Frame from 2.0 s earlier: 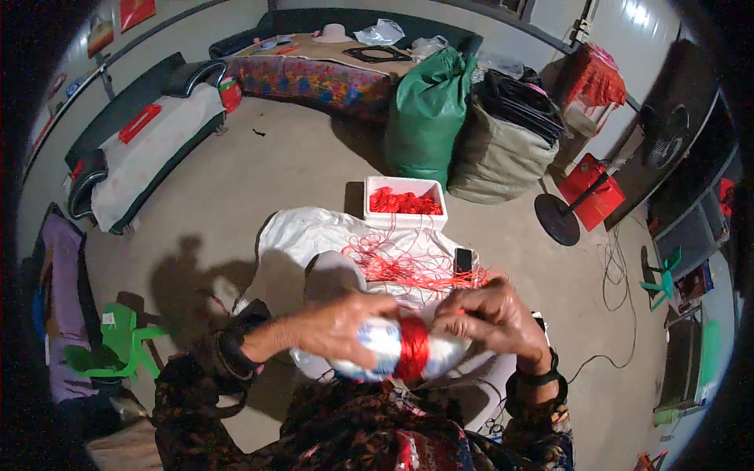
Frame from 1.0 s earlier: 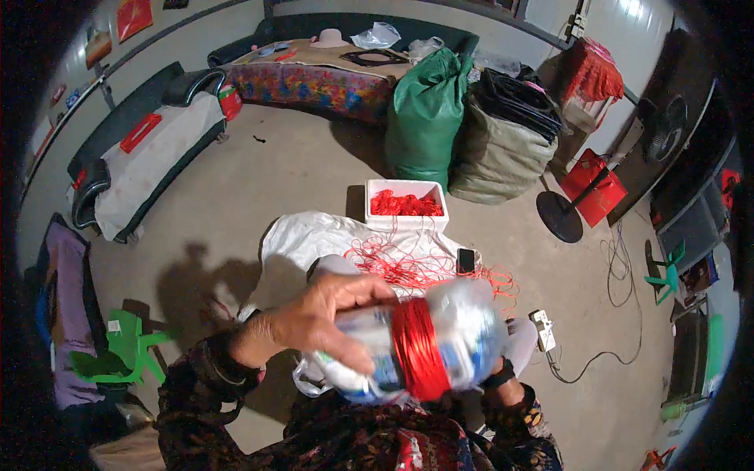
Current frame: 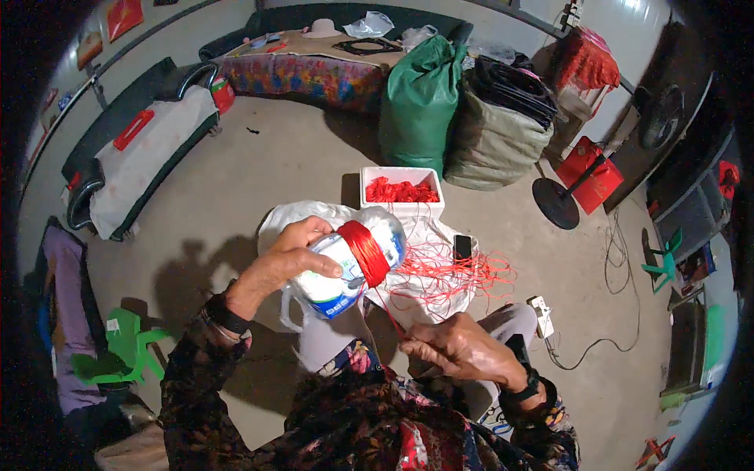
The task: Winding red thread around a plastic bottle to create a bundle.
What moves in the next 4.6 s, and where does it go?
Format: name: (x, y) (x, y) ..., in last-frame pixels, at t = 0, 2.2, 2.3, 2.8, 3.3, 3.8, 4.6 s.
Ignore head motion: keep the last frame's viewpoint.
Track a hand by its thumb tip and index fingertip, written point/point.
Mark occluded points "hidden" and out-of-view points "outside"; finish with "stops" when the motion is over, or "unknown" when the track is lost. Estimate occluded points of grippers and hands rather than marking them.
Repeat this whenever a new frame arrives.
plastic-wrapped blue and white bottle with red thread coil: (351, 261) (384, 288) (354, 275) (398, 364) (404, 396) (400, 396) (357, 356)
long red thread: (389, 316) (414, 323) (393, 322) (406, 323) (403, 369) (390, 371) (408, 367)
left hand: (339, 273)/(338, 236) (361, 325)/(369, 272) (337, 300)/(341, 257) (366, 387)/(390, 342) (372, 416)/(397, 374) (376, 422)/(392, 367) (338, 374)/(346, 345)
right hand: (411, 353)/(410, 345) (419, 328)/(416, 326) (408, 352)/(403, 346) (408, 316)/(409, 314) (402, 362)/(401, 361) (400, 373)/(386, 359) (432, 372)/(424, 380)

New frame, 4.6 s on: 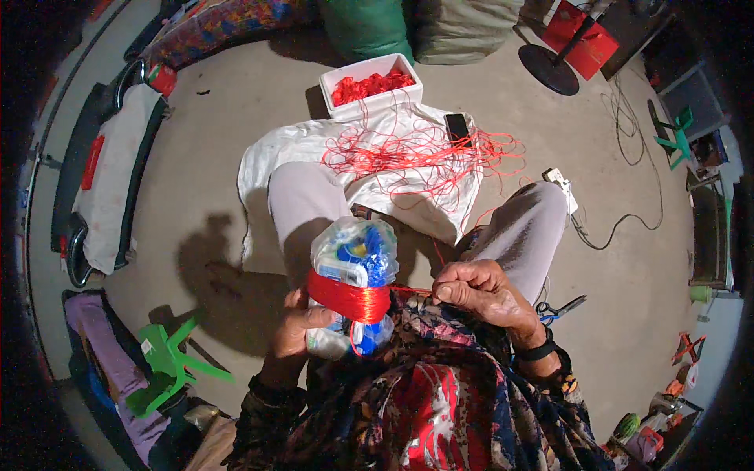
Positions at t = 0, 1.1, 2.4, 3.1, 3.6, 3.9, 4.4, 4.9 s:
plastic-wrapped blue and white bottle with red thread coil: (351, 288) (365, 296) (349, 264) (356, 297) (347, 215) (365, 202) (308, 192) (385, 245)
long red thread: (412, 290) hidden (389, 259) (402, 306) (413, 246) (392, 244) (404, 230) hidden
left hand: (333, 319)/(337, 277) (335, 341)/(343, 287) (334, 279)/(363, 226) (333, 310)/(359, 251) (345, 261)/(335, 202) (350, 249)/(346, 188) (298, 261)/(310, 160) (326, 331)/(332, 205)
right hand: (443, 291)/(436, 301) (389, 303)/(379, 299) (397, 269)/(391, 239) (422, 314)/(406, 315) (444, 261)/(438, 260) (446, 263)/(422, 243) (425, 257)/(410, 249) (396, 195)/(375, 187)

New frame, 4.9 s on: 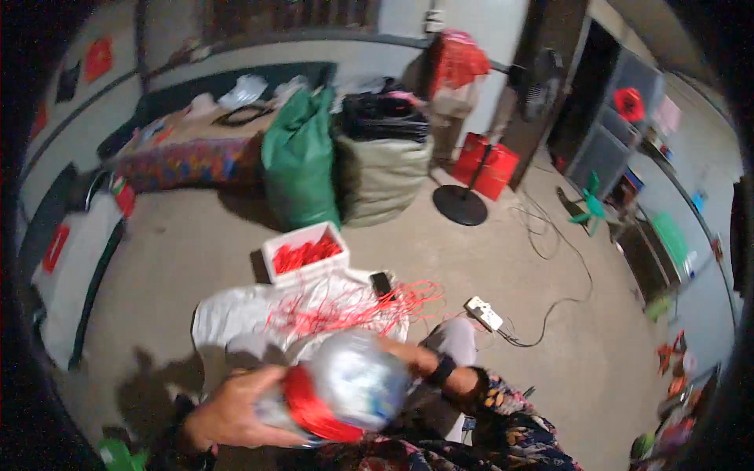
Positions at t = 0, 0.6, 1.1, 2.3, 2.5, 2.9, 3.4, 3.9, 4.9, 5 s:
plastic-wrapped blue and white bottle with red thread coil: (332, 391) (332, 386) (330, 395) (299, 380) (341, 412) (327, 419) (327, 437) (279, 407) (283, 402) (272, 403)
long red thread: hidden hidden hidden (310, 359) (321, 375) (329, 386) (340, 400) (350, 412) (363, 379) (351, 372)
left hand: (303, 442)/(299, 370) (303, 429)/(305, 368) (306, 421)/(306, 374) (292, 402)/(295, 361) (313, 443)/(319, 387) (314, 449)/(311, 393) (306, 460)/(317, 430) (271, 424)/(273, 400) (249, 406)/(282, 396) (237, 411)/(265, 398)
right hand: (336, 362)/(322, 357) (356, 372)/(347, 367) (349, 383)/(361, 373) (343, 381)/(346, 372) (328, 372)/(331, 375) (359, 426)/(341, 402) (360, 443)/(357, 444) (392, 397)/(389, 406) (428, 355)/(425, 366) (427, 337)/(423, 346)

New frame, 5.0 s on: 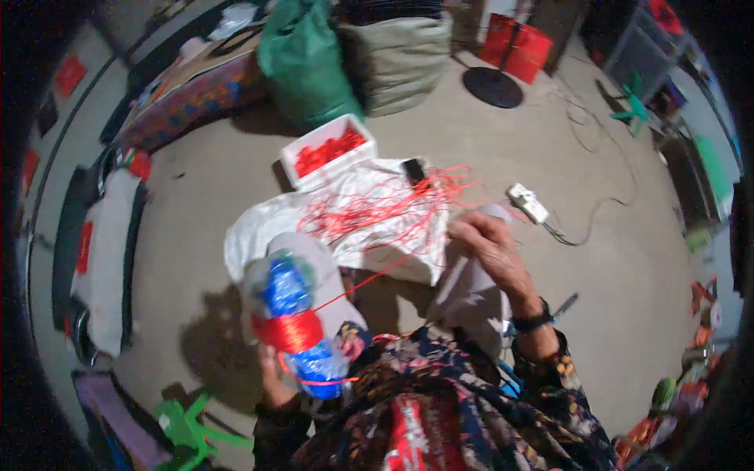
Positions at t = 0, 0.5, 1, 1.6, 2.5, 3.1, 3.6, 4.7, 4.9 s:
plastic-wrapped blue and white bottle with red thread coil: (292, 325) (274, 285) (251, 270) (234, 284) (244, 290) (209, 348) (201, 353) (225, 367) (225, 375)
long red thread: (379, 274) (219, 352) stops
scissors with blue and black handles: (562, 310) (562, 310) (552, 325) (549, 334) (576, 295) (457, 254) (341, 339) (299, 361) (296, 359)
left hand: (255, 342)/(286, 320) (254, 277)/(273, 269) (273, 234)/(283, 236) (219, 272)/(235, 270) (214, 295)/(236, 287) (173, 360)/(196, 337) (171, 368)/(189, 343) (192, 376)/(209, 351) (195, 370)/(212, 343)
right hand: (455, 226)/(453, 237) (558, 227)/(548, 227) (551, 329)/(548, 330) (536, 334)/(536, 338) (581, 287)/(573, 298) (482, 304)/(466, 311) (402, 371)/(401, 370) (332, 394)/(339, 383) (334, 395)/(338, 384)

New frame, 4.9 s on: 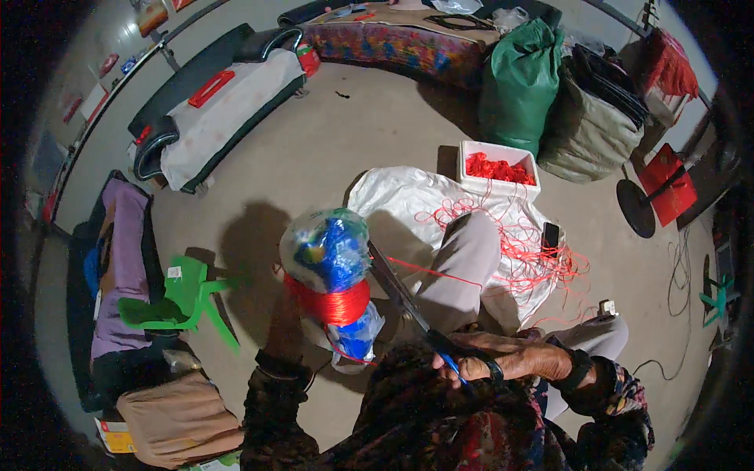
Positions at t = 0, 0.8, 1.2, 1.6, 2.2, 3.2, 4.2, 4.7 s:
plastic-wrapped blue and white bottle with red thread coil: (331, 288) (317, 308) (315, 317) (317, 317) (326, 312) (306, 312) (311, 313) (341, 290)
scissors with blue and black handles: (423, 323) (407, 315) (411, 319) (407, 325) (409, 332) (390, 332) (397, 333) (616, 292)
left hand: (303, 262)/(341, 251) (306, 285)/(345, 285) (323, 290)/(362, 291) (327, 300)/(364, 298) (294, 298)/(326, 282) (265, 299)/(290, 276) (291, 316)/(319, 301) (368, 251)/(385, 246)
right hand: (456, 376)/(439, 367) (452, 387)/(436, 362) (505, 407)/(448, 377) (509, 401)/(449, 370) (476, 405)/(446, 385) (431, 393)/(432, 382) (431, 386)/(422, 379) (609, 331)/(600, 323)

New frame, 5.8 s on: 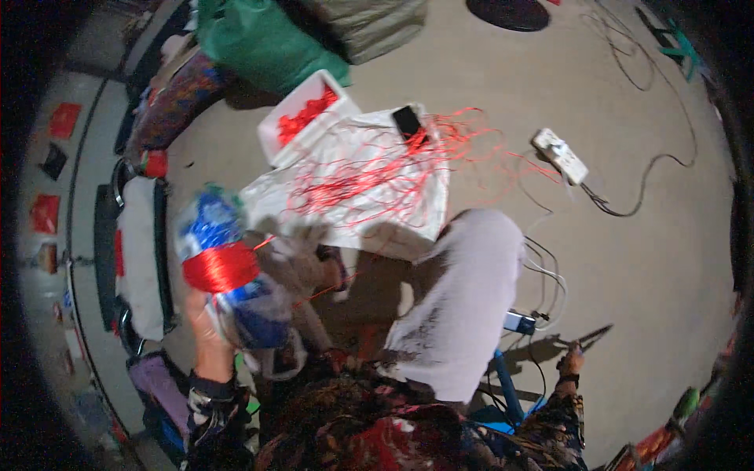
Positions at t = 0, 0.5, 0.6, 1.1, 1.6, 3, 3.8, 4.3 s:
plastic-wrapped blue and white bottle with red thread coil: (226, 268) (237, 296) (240, 318) (226, 325) (233, 348) (200, 356) (213, 361) (226, 353)
scissors with blue and black handles: (577, 345) (570, 342) (570, 334) (536, 393) stops
left hand: (199, 289)/(211, 264) (193, 293)/(225, 250) (188, 312)/(220, 268) (192, 344)/(244, 325) (201, 333)/(237, 319) (209, 340)/(227, 316) (193, 339)/(202, 303) (203, 339)/(216, 303)
right hand: (564, 348)/(571, 343) (547, 350)/(553, 345) (546, 352)/(553, 343) (608, 220)/(600, 212) (206, 381)/(198, 362) (217, 385)/(218, 374) (215, 406)/(218, 397) (222, 402)/(227, 392)

